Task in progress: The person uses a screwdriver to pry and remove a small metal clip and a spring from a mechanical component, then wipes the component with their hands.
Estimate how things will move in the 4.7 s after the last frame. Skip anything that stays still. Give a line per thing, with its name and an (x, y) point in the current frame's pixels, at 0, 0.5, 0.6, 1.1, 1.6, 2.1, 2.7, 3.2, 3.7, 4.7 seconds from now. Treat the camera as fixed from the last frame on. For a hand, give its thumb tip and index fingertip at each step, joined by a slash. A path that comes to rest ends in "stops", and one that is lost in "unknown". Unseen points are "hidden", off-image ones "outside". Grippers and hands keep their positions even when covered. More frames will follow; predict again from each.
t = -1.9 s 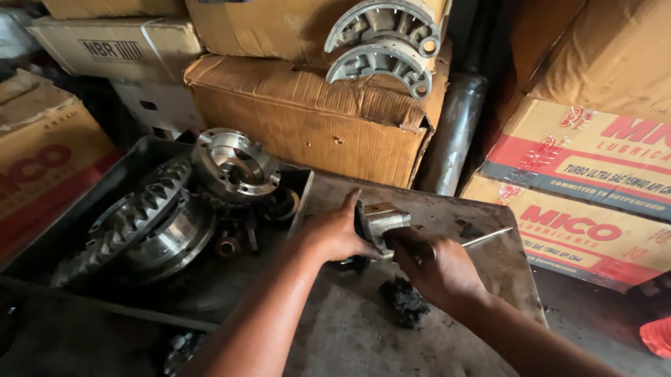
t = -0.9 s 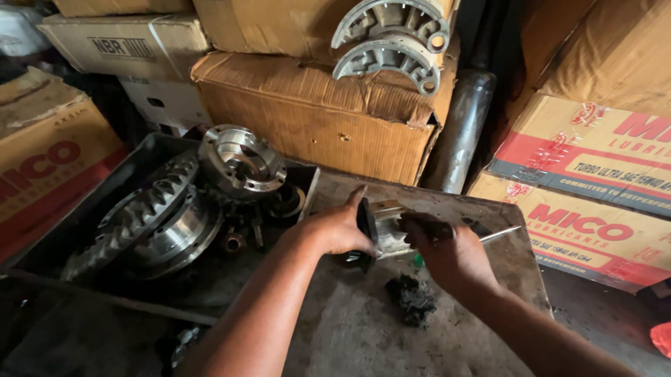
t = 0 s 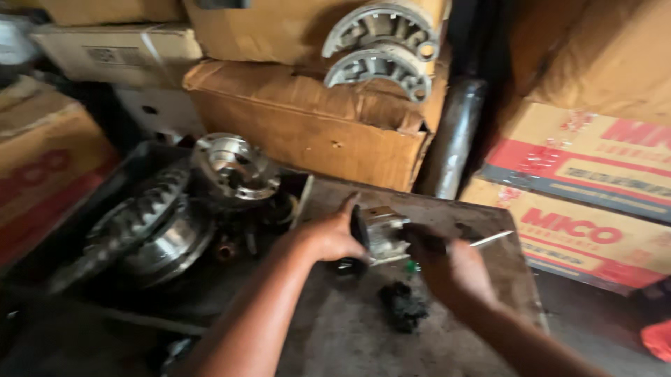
flat dark metal scraper blade: (425, 240) (411, 266) (421, 254) (403, 260) (399, 253) (469, 182) (467, 183) (457, 190) (438, 203) (434, 211)
crumpled black rag: (403, 307) (403, 307) (403, 307) (403, 307) (403, 307) (403, 307) (421, 215) (423, 231) (409, 231) (386, 348)
left hand: (367, 263)/(350, 189) (368, 260)/(353, 190) (371, 265)/(353, 191) (372, 264)/(351, 188) (372, 264)/(349, 190) (413, 207)/(385, 164) (425, 213)/(412, 214) (423, 207)/(425, 214) (401, 199)/(403, 219) (376, 254)/(371, 200)
right hand: (413, 243)/(410, 233) (400, 273)/(393, 258) (410, 253)/(403, 241) (392, 261)/(388, 250) (390, 260)/(383, 247) (460, 170)/(438, 187) (457, 176)/(441, 183) (441, 184)/(426, 195) (426, 205)/(414, 216) (418, 218)/(415, 222)

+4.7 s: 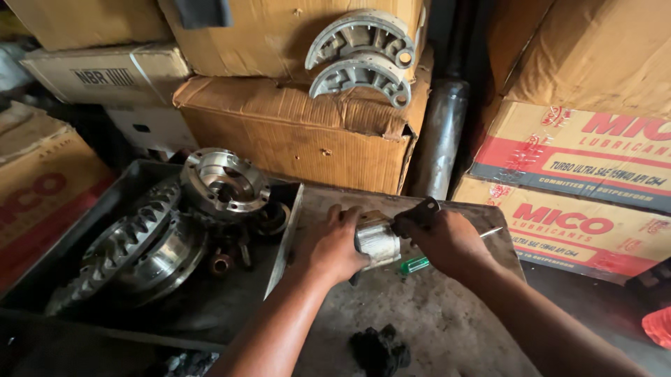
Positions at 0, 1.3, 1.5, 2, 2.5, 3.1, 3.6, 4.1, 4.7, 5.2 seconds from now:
flat dark metal scraper blade: (418, 215) (408, 220) (411, 218) (406, 228) (394, 244) (395, 233) (397, 228) (395, 227) (409, 229) (410, 234)
left hand: (366, 260)/(358, 207) (368, 262)/(329, 190) (361, 278)/(343, 233) (368, 265)/(346, 224) (367, 266)/(338, 219) (366, 269)/(339, 222) stops
right hand: (403, 223)/(402, 226) (392, 233)/(389, 230) (387, 228)/(383, 228) (391, 237)/(391, 237) (391, 251)/(385, 240) (380, 242)/(393, 247) (379, 234)/(391, 243) (378, 235)/(382, 241) (390, 243)/(385, 237) (387, 242)/(389, 243)

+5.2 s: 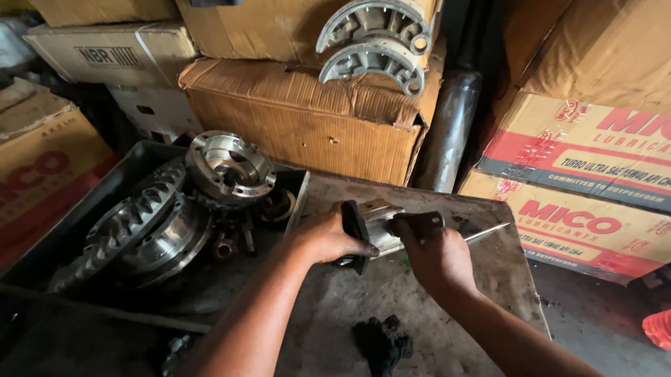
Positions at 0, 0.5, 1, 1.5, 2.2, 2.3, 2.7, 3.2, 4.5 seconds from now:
flat dark metal scraper blade: (418, 223) (416, 224) (412, 223) (406, 228) (410, 244) (418, 237) (394, 250) (400, 255) (392, 245)
right hand: (395, 231)/(396, 232) (392, 231)/(397, 238) (392, 227)/(393, 226) (388, 233)/(385, 229) (403, 240)/(394, 234) (401, 239)/(395, 234) (393, 248)/(390, 237) (401, 252)/(392, 239) (398, 243)/(390, 232)

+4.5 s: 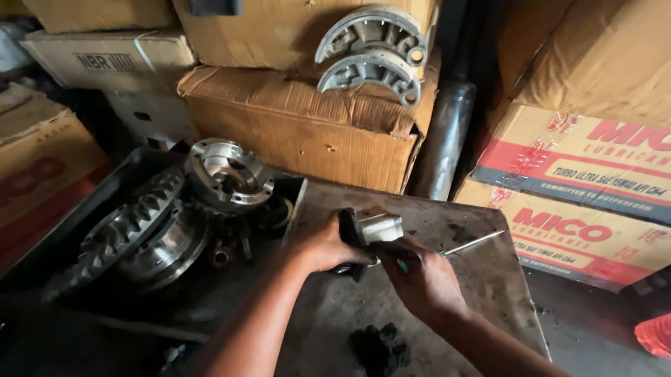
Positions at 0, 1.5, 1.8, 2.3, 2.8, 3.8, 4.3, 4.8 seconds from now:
flat dark metal scraper blade: (394, 253) hidden (420, 304) stops
crumpled black rag: (380, 349) (374, 335) (386, 230) (393, 219) (364, 227) (381, 252) (397, 239) (417, 244)
left hand: (373, 261)/(349, 211) (374, 262)/(350, 213) (373, 264)/(354, 214) (369, 266)/(353, 222) (371, 263)/(356, 223) (370, 264)/(366, 229) (373, 264)/(351, 215) (372, 263)/(343, 213)
right hand: (399, 251)/(391, 240) (379, 339)/(373, 320) (386, 241)/(384, 218) (399, 222)/(387, 213) (377, 241)/(369, 228) (381, 261)/(382, 241) (401, 231)/(404, 223) (421, 239)/(417, 236)

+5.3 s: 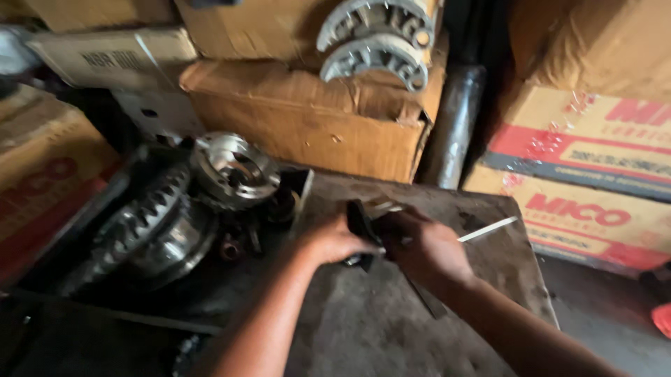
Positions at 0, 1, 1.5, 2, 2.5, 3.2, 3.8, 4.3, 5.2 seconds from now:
silver pump housing with black flange: (373, 223) (369, 229) (373, 223) (375, 225) (391, 233) (387, 238) (389, 233) (389, 232) (386, 228)
crumpled black rag: (392, 230) (392, 226) (386, 241) (390, 240) (424, 249) (403, 222) (423, 233) (415, 235) (404, 230)
left hand: (380, 252)/(372, 214) (379, 255)/(361, 206) (376, 257)/(355, 204) (376, 254)/(359, 210) (382, 263)/(372, 205) (374, 260)/(373, 195) (378, 263)/(375, 194) stops
right hand: (389, 238)/(386, 227) (393, 224)/(392, 216) (394, 244)/(389, 232) (400, 246)/(393, 225) (426, 236)/(421, 236) (401, 229)/(397, 215) (419, 232)/(422, 234) (410, 237)/(411, 230) (402, 246)/(394, 234)

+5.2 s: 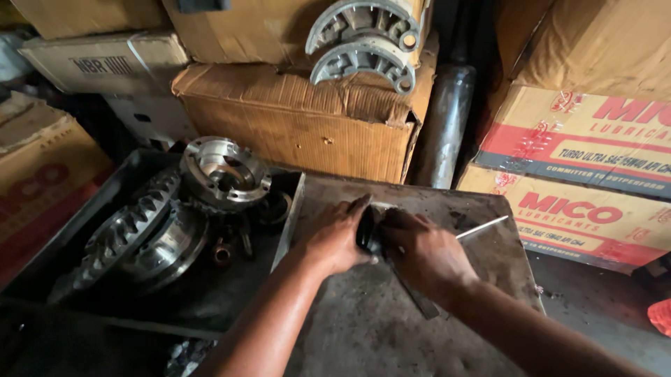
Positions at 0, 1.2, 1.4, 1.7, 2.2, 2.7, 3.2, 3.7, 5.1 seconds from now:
silver pump housing with black flange: (375, 228) (385, 236) (383, 235) (380, 237) (377, 234) (384, 234) (381, 233) (382, 232) (387, 237)
crumpled black rag: (392, 229) (396, 215) (394, 221) (388, 216) (401, 229) (404, 220) (412, 223) (410, 224) (391, 212)
left hand: (370, 262)/(366, 191) (377, 251)/(361, 193) (376, 249)/(361, 191) (377, 251)/(363, 193) (372, 251)/(358, 194) (375, 252)/(362, 194) (372, 252)/(359, 196) (370, 247)/(361, 194) (369, 251)/(354, 198)
right hand: (390, 246)/(382, 234) (396, 209)/(403, 205) (394, 223)/(397, 217) (383, 212)/(384, 206) (401, 232)/(402, 216) (402, 218)/(406, 217) (403, 224)/(409, 221) (403, 223)/(408, 222) (387, 214)/(387, 203)

